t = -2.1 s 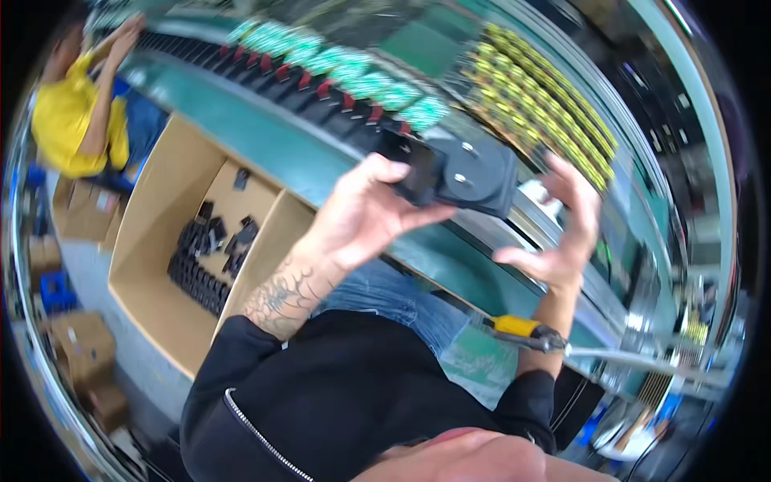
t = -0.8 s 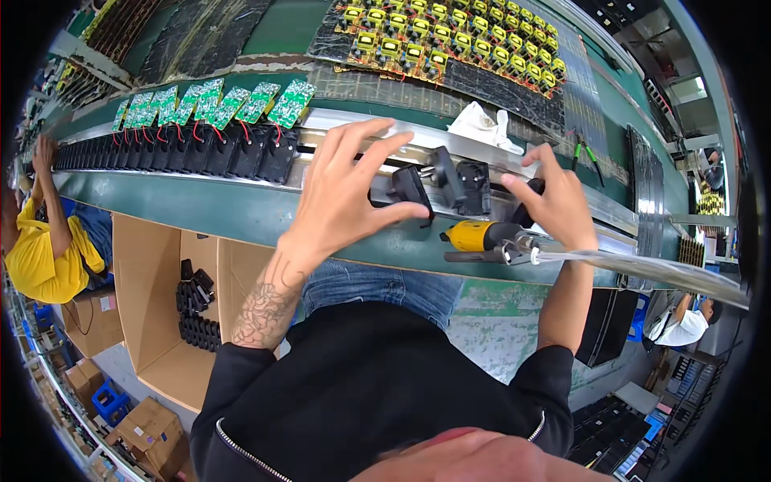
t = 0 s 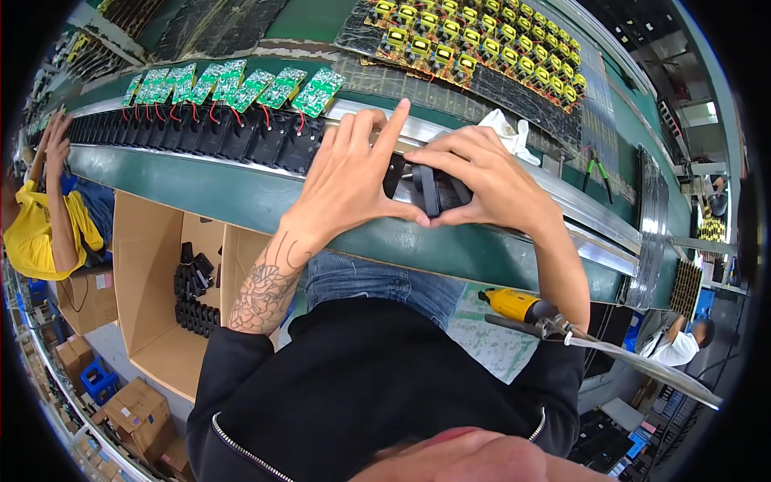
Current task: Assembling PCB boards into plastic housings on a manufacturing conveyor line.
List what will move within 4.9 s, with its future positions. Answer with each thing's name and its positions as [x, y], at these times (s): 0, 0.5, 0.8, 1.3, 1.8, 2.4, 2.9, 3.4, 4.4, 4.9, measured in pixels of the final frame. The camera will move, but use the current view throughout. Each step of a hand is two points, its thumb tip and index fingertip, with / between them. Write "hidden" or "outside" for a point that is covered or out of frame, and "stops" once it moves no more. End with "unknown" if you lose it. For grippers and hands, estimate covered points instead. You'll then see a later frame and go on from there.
first bunch of black plastic housings: [428, 187] [441, 182] [438, 177] [468, 187] [475, 187] stops
second bunch of black plastic housings: hidden hidden hidden hidden hidden hidden [243, 248] [269, 237] [353, 160] [359, 150]
left hand: [419, 211]/[411, 111] [422, 223]/[429, 130] [426, 218]/[438, 130] [432, 235]/[437, 155] [359, 175]/[336, 131] [172, 206]/[161, 197] [254, 256]/[242, 242] [266, 237]/[264, 241] [396, 165]/[414, 133] [369, 162]/[388, 129]
right hand: [448, 226]/[419, 154] [460, 219]/[455, 146] [469, 226]/[472, 149] [498, 206]/[519, 164] [561, 211]/[563, 209] [580, 170]/[572, 164] [600, 167]/[588, 167] [630, 213]/[623, 219] [577, 220]/[594, 210] [551, 223]/[560, 211]

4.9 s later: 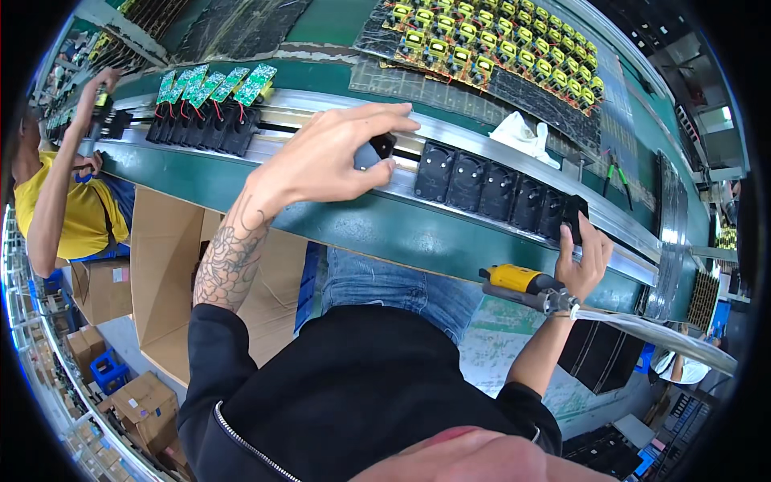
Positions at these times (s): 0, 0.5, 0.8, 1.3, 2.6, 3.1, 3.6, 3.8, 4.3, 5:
first bunch of black plastic housings: [494, 190] [494, 190] [494, 190] [494, 190] [494, 190] [491, 189] [436, 174] [403, 167] [364, 152] [305, 142]
second bunch of black plastic housings: [376, 151] [359, 143] [306, 125] [311, 128] [386, 154] [380, 149] [327, 145] [282, 140] [260, 133] [223, 130]
left hand: [385, 162]/[405, 129] [377, 126]/[390, 106] [324, 112]/[334, 84] [303, 155]/[318, 115] [414, 217]/[419, 152] [426, 213]/[426, 146] [363, 204]/[361, 177] [339, 193]/[331, 169] [466, 227]/[484, 195] [421, 207]/[418, 176]
right hand: [570, 229]/[579, 216] [558, 238]/[564, 219] [564, 236]/[567, 220] [565, 236]/[569, 221] [574, 244]/[573, 229] [594, 243]/[588, 233] [566, 232]/[561, 229] [531, 220]/[525, 214] [521, 217]/[515, 202] [531, 215]/[526, 204]

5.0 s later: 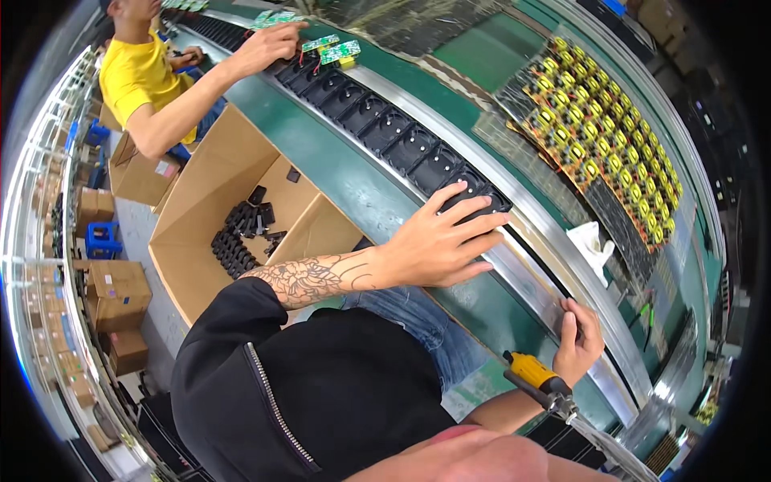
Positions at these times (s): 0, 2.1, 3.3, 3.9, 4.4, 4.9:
first bunch of black plastic housings: [416, 157] [390, 134] stops
second bunch of black plastic housings: [352, 106] [319, 85] stops
third bunch of black plastic housings: hidden [257, 226] [540, 246] [581, 297] [583, 295] [585, 322]
left hand: [484, 265]/[496, 237] [266, 234]/[255, 210] [502, 224]/[510, 182] [566, 257]/[566, 240] [555, 252]/[570, 238] [555, 306]/[586, 279]
right hand: [566, 315]/[566, 304] [641, 336]/[635, 318] [521, 290]/[581, 211] [589, 325]/[601, 310] [593, 324]/[608, 326] [596, 352]/[608, 357]

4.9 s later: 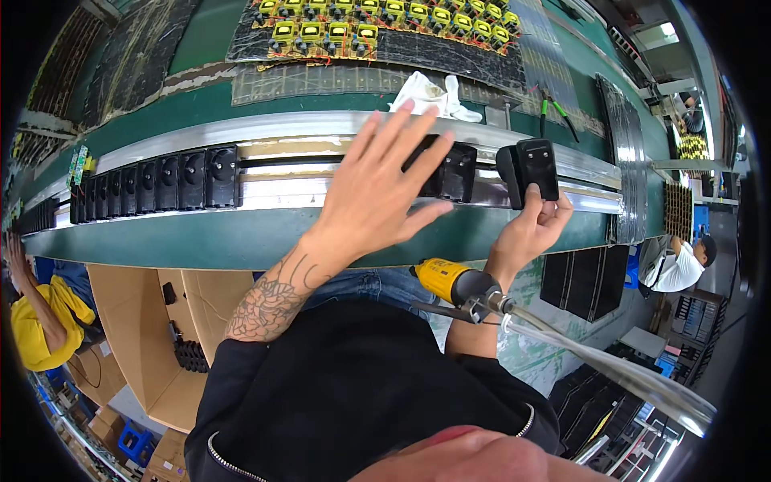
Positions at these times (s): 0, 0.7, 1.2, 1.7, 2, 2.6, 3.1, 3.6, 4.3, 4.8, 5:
first bunch of black plastic housings: [172, 181] [141, 192] [112, 189] [108, 196] stops
second bunch of black plastic housings: [106, 195] [89, 208] [73, 210] [66, 214] hidden hidden hidden hidden hidden hidden hidden
third bunch of black plastic housings: [482, 171] [477, 170] [483, 171] [455, 171] [433, 159] [454, 171] stops
fourth bunch of black plastic housings: hidden hidden hidden hidden hidden [222, 311] [221, 298] [165, 335] [378, 69] [292, 119] [310, 131]
left hand: [434, 183]/[442, 135] [258, 161]/[247, 123] [181, 168]/[176, 137] [199, 236]/[188, 218] [195, 292]/[184, 278] [240, 321]/[208, 305] [230, 309]/[213, 291] [165, 335]/[150, 335] [345, 65]/[323, 49] [302, 139]/[285, 108] [301, 145]/[286, 113]
right hand: [523, 185]/[541, 180] [557, 187]/[564, 172] [544, 189]/[548, 181] [488, 180]/[508, 158] [452, 152]/[462, 122] [579, 117]/[573, 97] [612, 143]/[610, 138] [596, 168]/[598, 174] [376, 145]/[468, 50] [554, 189]/[568, 174] [533, 178]/[550, 174]

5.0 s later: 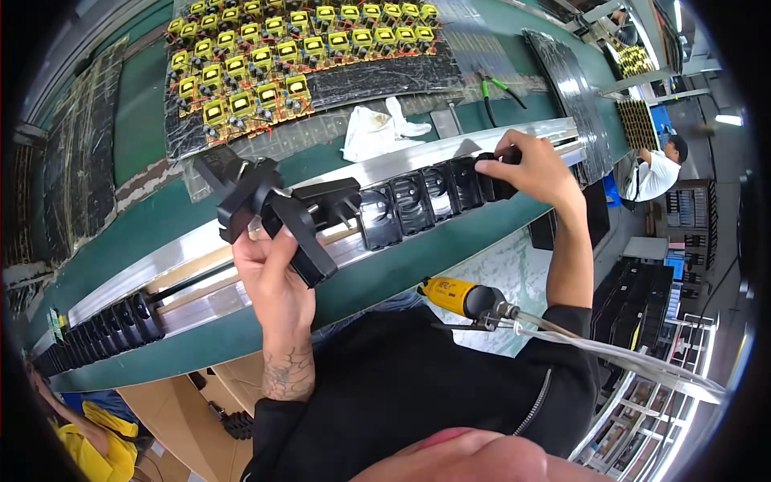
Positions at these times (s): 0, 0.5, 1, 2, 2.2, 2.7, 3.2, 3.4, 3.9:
fourth bunch of black plastic housings: [279, 211] [300, 213] [307, 210] [353, 210] [359, 208] [413, 245] [325, 192] [337, 184] [395, 217]
left hand: [279, 230]/[249, 199] [302, 242]/[274, 201] [299, 235]/[280, 195] [331, 234]/[339, 161] [334, 229]/[341, 161] [413, 241]/[407, 148] [291, 194]/[296, 151] [301, 185]/[313, 146] [378, 200]/[378, 153]
right hand: [495, 168]/[509, 156] [522, 135]/[530, 153] [517, 153]/[526, 169] [553, 170]/[554, 152] [539, 182]/[535, 160] [473, 181]/[469, 123] [554, 171]/[548, 149] [560, 178]/[544, 157] [474, 212]/[470, 167]

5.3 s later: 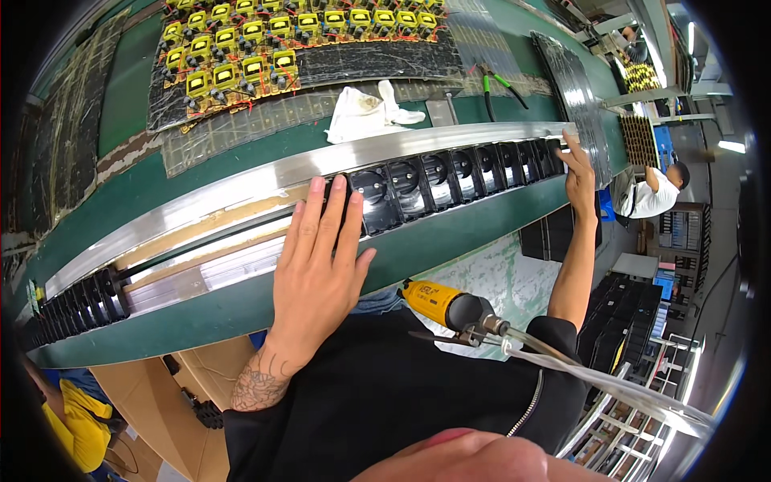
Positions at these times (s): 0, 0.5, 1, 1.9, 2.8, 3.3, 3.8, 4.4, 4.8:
green circuit board with yellow transformer: [284, 69] [284, 69] [327, 61] [360, 87] [355, 103] [350, 138] [348, 140] [349, 146] [297, 143]
left hand: [363, 252]/[358, 197] [267, 144]/[262, 97] [327, 89]/[315, 41] [320, 98]/[346, 88] [322, 118]/[322, 72] [322, 155]/[325, 111] [318, 158]/[321, 114] [317, 166]/[319, 120] [271, 158]/[278, 99]
right hand: [569, 165]/[556, 150] [565, 164]/[554, 154] [491, 143]/[483, 112] [360, 137]/[372, 108] [373, 165]/[371, 145] [357, 185]/[362, 184] [359, 184]/[363, 184] [359, 187]/[362, 184] [374, 172]/[377, 146]

